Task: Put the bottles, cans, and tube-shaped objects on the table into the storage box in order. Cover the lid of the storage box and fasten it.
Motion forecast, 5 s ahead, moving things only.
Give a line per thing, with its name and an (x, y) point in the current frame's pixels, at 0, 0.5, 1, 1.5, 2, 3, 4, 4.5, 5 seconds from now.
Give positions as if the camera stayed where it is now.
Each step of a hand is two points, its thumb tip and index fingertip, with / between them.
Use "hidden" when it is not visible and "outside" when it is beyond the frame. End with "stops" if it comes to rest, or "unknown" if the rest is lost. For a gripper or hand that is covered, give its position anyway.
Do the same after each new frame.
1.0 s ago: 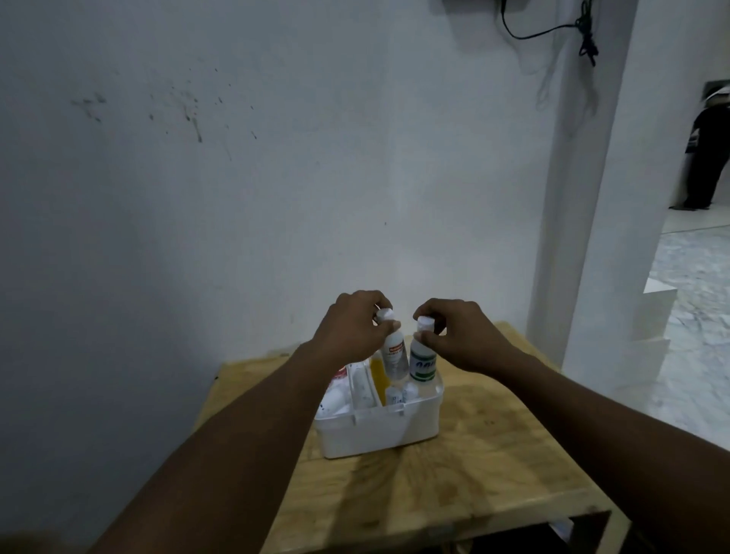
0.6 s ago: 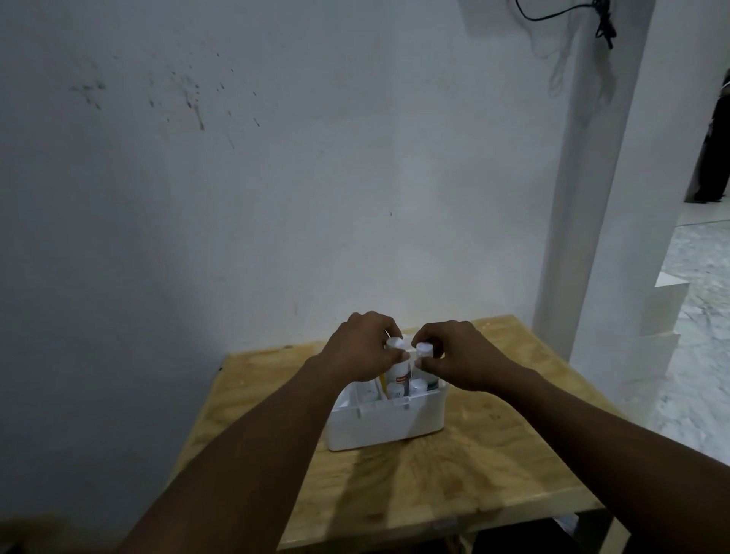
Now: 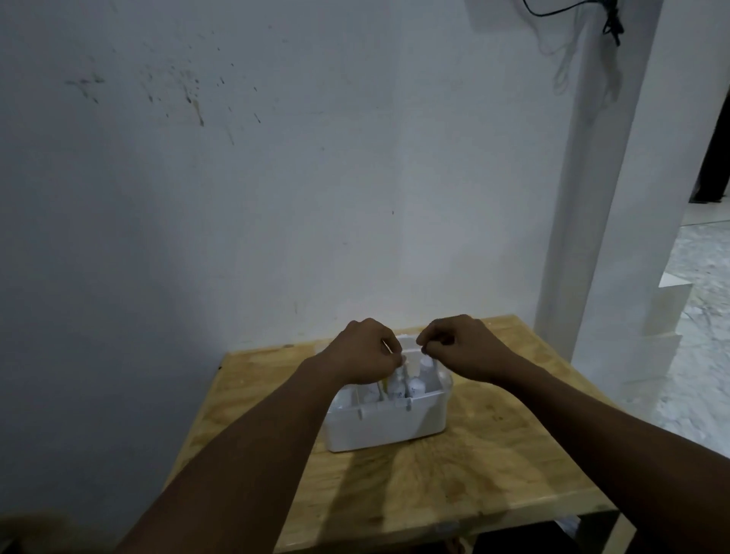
white first aid box with clear hinged lid and red latch: (388, 409) (388, 409) (388, 409) (388, 409) (388, 409) (388, 409) (388, 409) (382, 393) (410, 369)
left hand: (401, 354)/(399, 352) (316, 327)/(304, 352) (317, 314)/(316, 336) (309, 336)/(310, 338) (303, 354)/(307, 360) (356, 355)/(348, 334) (350, 341)/(335, 320) (321, 354)/(327, 365) (356, 329)/(354, 340)
right hand: (427, 345)/(419, 344) (423, 320)/(431, 339) (417, 316)/(414, 318) (433, 315)/(434, 318) (450, 336)/(440, 342) (384, 400)/(393, 341) (380, 392)/(394, 331) (433, 346)/(429, 352) (457, 323)/(454, 327)

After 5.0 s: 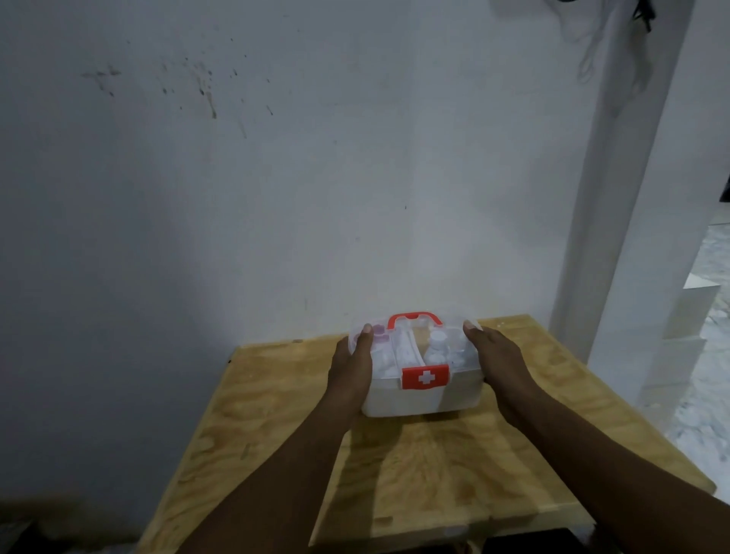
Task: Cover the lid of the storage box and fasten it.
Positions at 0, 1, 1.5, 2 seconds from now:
white first aid box with clear hinged lid and red latch: (420, 368) (418, 325) stops
left hand: (365, 326)/(364, 337) (388, 299)/(361, 276) (406, 332)/(396, 302) (407, 331)/(395, 300)
right hand: (469, 322)/(466, 326) (447, 302)/(477, 268) (429, 332)/(437, 299) (427, 328)/(432, 298)

